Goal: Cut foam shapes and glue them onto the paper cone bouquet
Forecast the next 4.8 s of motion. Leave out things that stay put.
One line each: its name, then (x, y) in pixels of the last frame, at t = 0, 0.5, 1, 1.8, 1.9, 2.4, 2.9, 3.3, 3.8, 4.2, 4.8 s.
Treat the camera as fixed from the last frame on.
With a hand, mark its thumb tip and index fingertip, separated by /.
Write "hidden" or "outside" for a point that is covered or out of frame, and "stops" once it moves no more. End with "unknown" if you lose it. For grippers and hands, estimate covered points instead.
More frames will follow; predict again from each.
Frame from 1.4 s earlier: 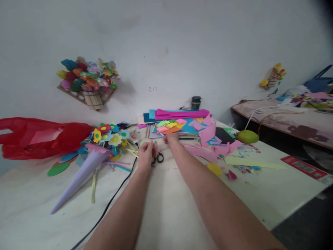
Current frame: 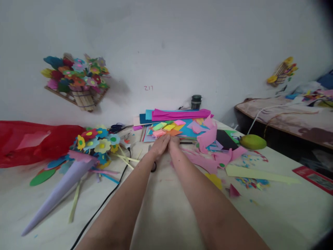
orange foam sheet: (172, 133) (170, 132) (173, 118) (162, 107) (157, 114) (129, 139) (119, 150) (102, 159) (102, 159) (106, 156) (111, 152)

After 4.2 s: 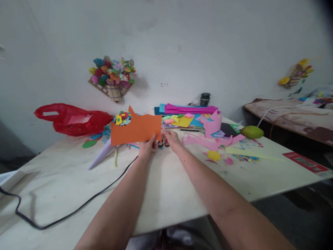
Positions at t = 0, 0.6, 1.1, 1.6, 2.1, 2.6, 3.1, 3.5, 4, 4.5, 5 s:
orange foam sheet: (137, 128) (140, 126) (143, 124) (143, 122) (144, 122) (147, 122) (152, 122) (153, 124) (157, 123) (154, 123) (160, 124)
right hand: (161, 129)/(161, 136) (158, 134)/(162, 138) (160, 134)/(161, 137) (159, 135)/(160, 138) (160, 136)/(161, 139) (161, 138)/(161, 139) (163, 139)/(159, 141) (162, 139)/(159, 140) (161, 140)/(160, 142) (159, 136)/(157, 140) (160, 133)/(163, 138)

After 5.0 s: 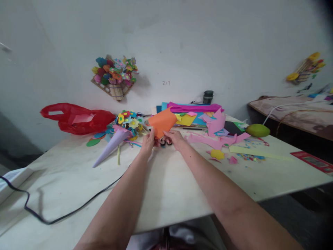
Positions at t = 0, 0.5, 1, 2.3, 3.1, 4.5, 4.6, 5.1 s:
orange foam sheet: (162, 122) (163, 123) (166, 127) (163, 127) (158, 126) (162, 130) stops
left hand: (155, 127)/(157, 136) (164, 134)/(161, 137) (163, 133)/(160, 138) (160, 130)/(159, 134) (154, 126)/(158, 134) (163, 135)/(162, 134) stops
right hand: (162, 131)/(165, 136) (162, 131)/(164, 135) (164, 129)/(168, 135) (169, 124)/(168, 129) (171, 126)/(169, 128) (173, 124)/(176, 130) (172, 124)/(174, 130) (169, 128)/(172, 131)

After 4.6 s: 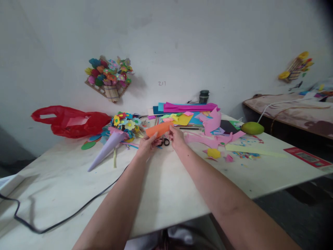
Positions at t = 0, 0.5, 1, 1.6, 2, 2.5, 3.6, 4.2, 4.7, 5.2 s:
orange foam sheet: (159, 130) (158, 131) (157, 132) (155, 129) (150, 130) (146, 130) (147, 130) (145, 131) (147, 133) (148, 133)
black-handled scissors: (163, 142) (163, 142) (163, 142) (163, 142) (163, 142) (161, 142) (174, 138) (169, 140) stops
left hand: (159, 134)/(158, 134) (159, 134)/(158, 136) (153, 130)/(154, 134) (157, 132)/(156, 136) (154, 131)/(155, 134) (150, 130)/(150, 132) (144, 132)/(144, 131) stops
right hand: (169, 124)/(171, 130) (166, 128)/(169, 131) (163, 129)/(166, 132) (159, 129)/(162, 135) (158, 131)/(161, 135) (163, 141)/(163, 140) (173, 139)/(174, 142) (167, 142)/(169, 145) stops

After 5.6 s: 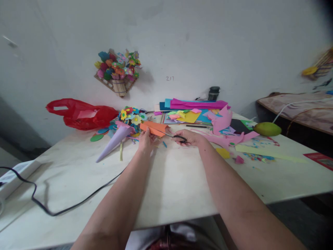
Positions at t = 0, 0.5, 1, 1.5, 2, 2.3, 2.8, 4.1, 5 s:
orange foam sheet: (155, 128) (156, 130) (157, 130) (158, 131) (161, 131) (161, 131) (160, 130) (164, 131) (167, 131)
left hand: (149, 127)/(150, 128) (150, 127)/(149, 131) (151, 126)/(150, 130) (149, 127)/(147, 132) (152, 128)/(150, 131) (151, 128)/(150, 131) (151, 129)/(150, 132) (155, 129)/(155, 130) (158, 130)/(157, 131)
right hand: (172, 140)/(175, 141) (172, 140)/(175, 141) (172, 140)/(176, 140) (172, 140)/(174, 140) (171, 138)/(174, 139) (171, 135)/(170, 135) (171, 139)/(167, 131) (169, 138)/(171, 140) unknown

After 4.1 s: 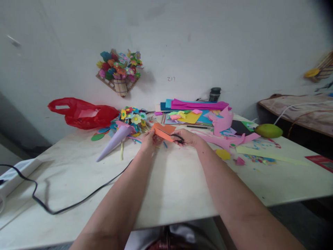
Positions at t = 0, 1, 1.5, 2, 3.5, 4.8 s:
black-handled scissors: (174, 136) (172, 136) (172, 135) (170, 135) (172, 127) (169, 129)

